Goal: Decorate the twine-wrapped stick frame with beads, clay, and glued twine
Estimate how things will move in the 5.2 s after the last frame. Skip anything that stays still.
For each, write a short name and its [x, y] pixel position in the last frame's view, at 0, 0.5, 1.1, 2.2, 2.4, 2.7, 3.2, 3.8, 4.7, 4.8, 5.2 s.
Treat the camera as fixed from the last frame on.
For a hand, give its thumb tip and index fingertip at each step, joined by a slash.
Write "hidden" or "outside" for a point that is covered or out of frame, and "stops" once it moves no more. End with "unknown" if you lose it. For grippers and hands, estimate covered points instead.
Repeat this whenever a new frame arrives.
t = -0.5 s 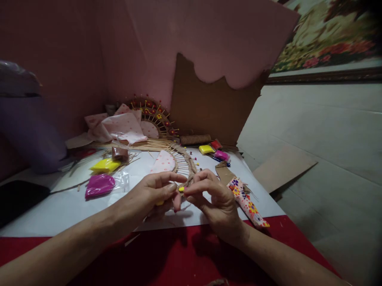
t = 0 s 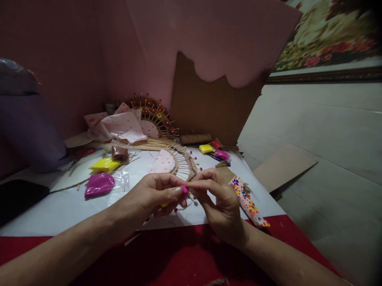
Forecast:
small lump of magenta clay: [184, 190] [184, 187] [181, 190] [173, 182] [171, 180] hidden hidden hidden hidden hidden hidden
left hand: [188, 190]/[188, 193] [189, 188]/[183, 191] [193, 194]/[183, 194] [186, 183]/[182, 185] [186, 181]/[179, 187] [184, 176]/[174, 190] [184, 175]/[182, 184] [180, 183]/[182, 186] [174, 183]/[178, 182] stops
right hand: [195, 192]/[187, 188] [190, 199]/[185, 193] [190, 200]/[185, 200] [192, 190]/[193, 193] [192, 188]/[188, 187] [196, 178]/[198, 184] [196, 175]/[191, 175] [195, 174]/[193, 173] [186, 183]/[185, 183] stops

